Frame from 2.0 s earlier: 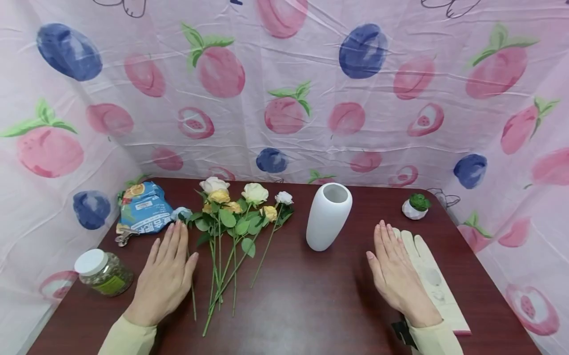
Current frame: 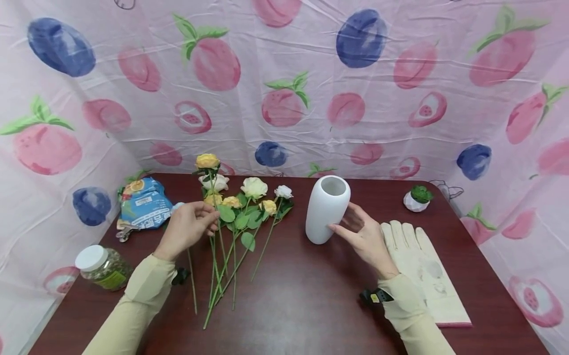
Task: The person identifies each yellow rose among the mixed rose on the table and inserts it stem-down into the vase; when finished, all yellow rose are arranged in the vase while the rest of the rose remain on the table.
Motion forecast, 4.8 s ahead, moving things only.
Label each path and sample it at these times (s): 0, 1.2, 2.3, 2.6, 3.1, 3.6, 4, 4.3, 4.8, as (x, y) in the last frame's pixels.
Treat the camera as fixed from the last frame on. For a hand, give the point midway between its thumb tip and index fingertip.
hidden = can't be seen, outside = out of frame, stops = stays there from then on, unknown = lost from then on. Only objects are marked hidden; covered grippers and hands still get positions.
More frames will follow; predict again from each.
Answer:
yellow rose: (215, 202) (263, 142) (307, 110) (314, 118) (323, 126) (328, 130) (332, 139) (331, 141) (340, 178)
left hand: (223, 215) (278, 163) (324, 133) (330, 143) (337, 154) (339, 163) (340, 173) (338, 174) (329, 175)

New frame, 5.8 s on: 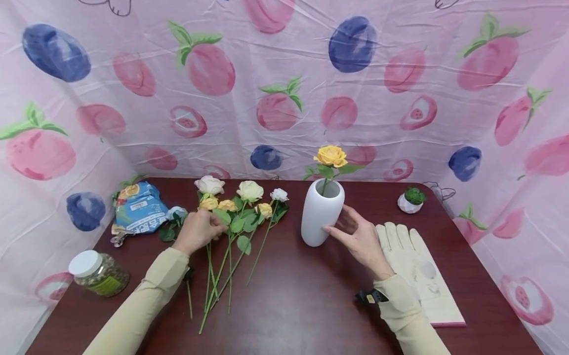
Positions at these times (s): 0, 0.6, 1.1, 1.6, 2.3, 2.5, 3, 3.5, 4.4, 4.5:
yellow rose: (208, 244) (208, 244) (209, 237) (205, 238) (209, 208) (215, 201) (238, 186) (260, 171) (287, 128) (289, 122)
left hand: (229, 231) (215, 238) (215, 245) (210, 246) (215, 216) (221, 208) (245, 194) (267, 183) (296, 146) (299, 140)

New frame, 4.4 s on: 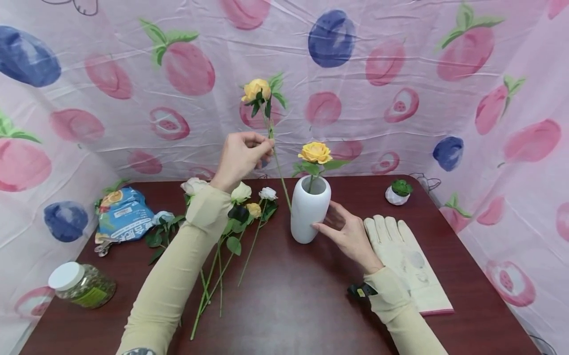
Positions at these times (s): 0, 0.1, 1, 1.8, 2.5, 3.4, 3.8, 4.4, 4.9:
yellow rose: (269, 126) (271, 120) (272, 109) (293, 133) (299, 160) stops
yellow rose: (242, 234) (242, 234) (242, 234) (242, 234) (242, 234) (242, 234) (235, 239) (235, 230) (243, 180)
left hand: (279, 144) (282, 138) (285, 126) (306, 161) (306, 177) (248, 230) (241, 250) (239, 241) (251, 198)

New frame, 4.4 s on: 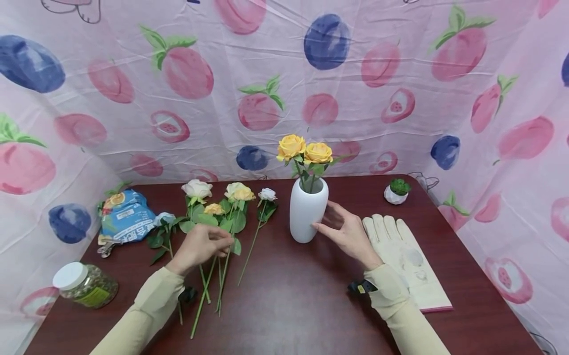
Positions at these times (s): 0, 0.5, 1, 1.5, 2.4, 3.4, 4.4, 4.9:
yellow rose: (234, 229) (240, 179) (239, 124) (242, 112) (256, 118) (272, 128) (289, 147) (289, 148)
left hand: (238, 241) (249, 198) (261, 147) (265, 132) (277, 139) (293, 155) (303, 176) (292, 182)

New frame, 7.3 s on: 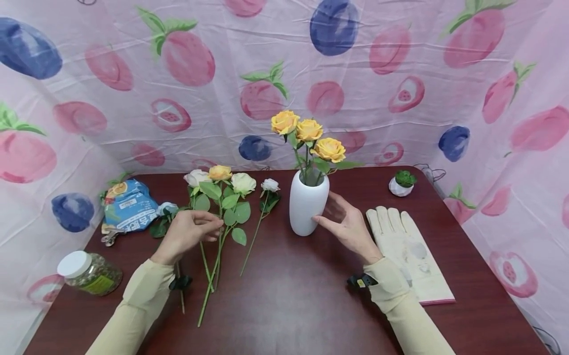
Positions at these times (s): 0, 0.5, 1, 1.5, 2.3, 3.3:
yellow rose: (220, 208) (230, 187) (248, 150) (266, 131) (256, 101) hidden
left hand: (227, 222) (236, 200) (253, 169) (270, 151) (270, 118) unknown

